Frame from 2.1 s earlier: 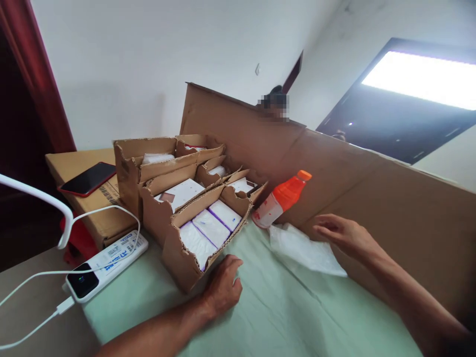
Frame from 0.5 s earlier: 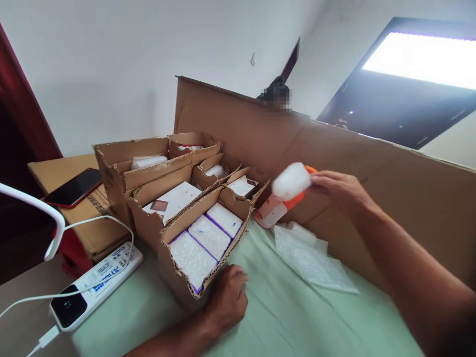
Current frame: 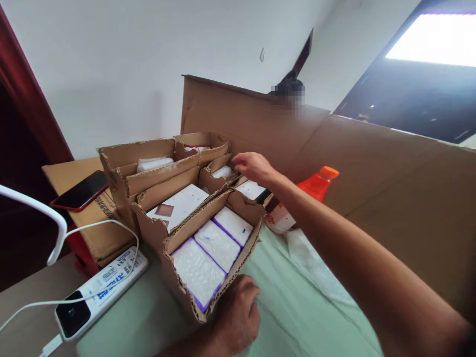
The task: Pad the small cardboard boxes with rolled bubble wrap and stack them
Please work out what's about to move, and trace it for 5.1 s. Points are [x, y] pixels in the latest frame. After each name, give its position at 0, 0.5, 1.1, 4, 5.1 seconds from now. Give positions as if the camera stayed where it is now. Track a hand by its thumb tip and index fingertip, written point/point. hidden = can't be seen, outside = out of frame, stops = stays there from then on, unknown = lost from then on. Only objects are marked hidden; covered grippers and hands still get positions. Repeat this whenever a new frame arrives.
long bubble wrap sheet: [155, 164] [155, 164] [155, 164] [284, 160] hidden
rolled bubble wrap piece: [222, 173] [227, 158] [360, 298] stops
right hand: [240, 168]/[233, 164] [234, 160]/[231, 156] [302, 208]/[293, 204] [296, 166]/[294, 169] [196, 141]/[192, 140]

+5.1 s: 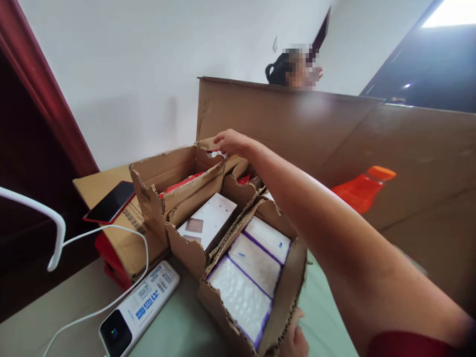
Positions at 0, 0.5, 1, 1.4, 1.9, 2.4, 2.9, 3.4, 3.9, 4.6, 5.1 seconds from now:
cardboard box of purple-edged tissue packs: [253, 283] [253, 283] [253, 283] [253, 283] [253, 283] [253, 283] [253, 283] [249, 286] hidden outside outside
small bubble wrap strip: hidden hidden [251, 146] [464, 229] outside outside stops

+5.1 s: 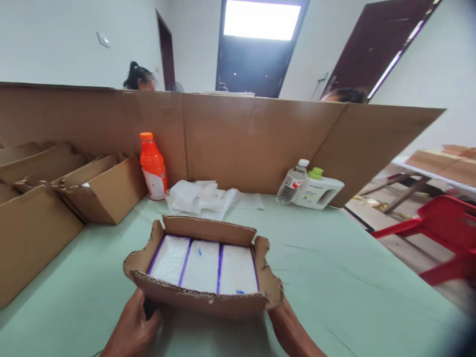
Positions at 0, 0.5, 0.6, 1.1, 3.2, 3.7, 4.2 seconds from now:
cardboard box of purple-edged tissue packs: [202, 273] [182, 239] [178, 240] [192, 241] hidden hidden [209, 257]
rolled bubble wrap piece: [218, 202] [218, 202] [218, 202] [246, 200] hidden [223, 187] [223, 187]
left hand: [160, 300]/[161, 285] [164, 267]/[157, 259] [162, 267]/[157, 259] [165, 264]/[160, 257] unknown
right hand: [256, 272]/[241, 261] [242, 231]/[236, 224] [242, 218]/[238, 207] [256, 199]/[257, 201] [209, 181]/[200, 172] [189, 180]/[181, 176] [186, 189]/[180, 187]

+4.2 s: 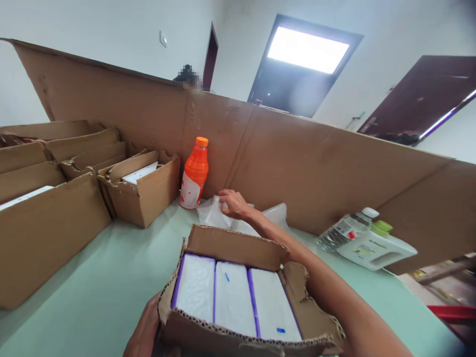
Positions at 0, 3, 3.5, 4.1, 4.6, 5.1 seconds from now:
cardboard box of purple-edged tissue packs: [238, 299] hidden [175, 307] [257, 308] [259, 319] [259, 319]
long bubble wrap sheet: hidden [281, 225] [344, 353] [344, 353] [344, 353] outside
folded bubble wrap piece: [213, 211] [225, 223] [225, 223] hidden hidden hidden
right hand: [224, 208]/[218, 204] [302, 217]/[296, 213] outside/[414, 340] outside/[270, 304] outside/[362, 344] unknown

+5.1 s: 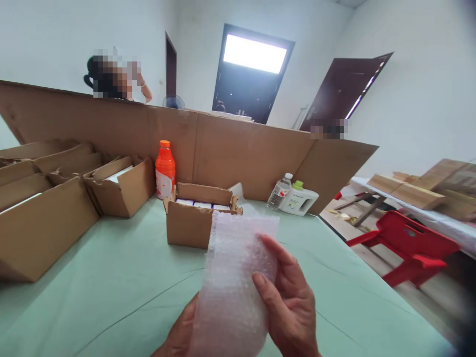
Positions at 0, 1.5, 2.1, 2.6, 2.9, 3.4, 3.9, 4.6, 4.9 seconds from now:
long bubble wrap sheet: [234, 283] [196, 298] [196, 298] [198, 302] [190, 307] [193, 317] [195, 335] [207, 217] [206, 220]
left hand: [209, 287]/[227, 284] [160, 270]/[153, 247] [150, 295]/[153, 271] [162, 342]/[176, 310] [145, 305]/[144, 287] [148, 313]/[147, 283] [161, 341]/[165, 325] [187, 208]/[165, 224] [187, 216]/[170, 229]
right hand: [260, 271]/[265, 240] [237, 268]/[237, 252] [239, 298]/[236, 280] [233, 320]/[226, 300] [239, 302]/[238, 288] [235, 303]/[234, 283] [236, 327]/[227, 315] [234, 221]/[241, 225] [235, 226]/[232, 231]

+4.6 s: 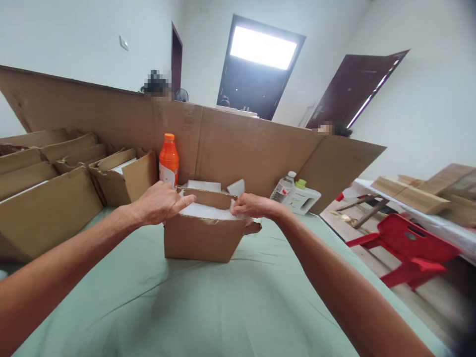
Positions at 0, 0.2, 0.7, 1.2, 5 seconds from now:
cardboard box holding a white carton: [125, 178] [125, 178] [125, 178] [125, 178] [118, 204]
left hand: [191, 200]/[169, 215] [191, 208]/[174, 220] [211, 202]/[197, 217] [170, 195]/[170, 194] [100, 212]/[106, 197]
right hand: [236, 215]/[243, 219] [237, 220]/[234, 225] [228, 210]/[227, 217] [258, 207]/[253, 208] unknown

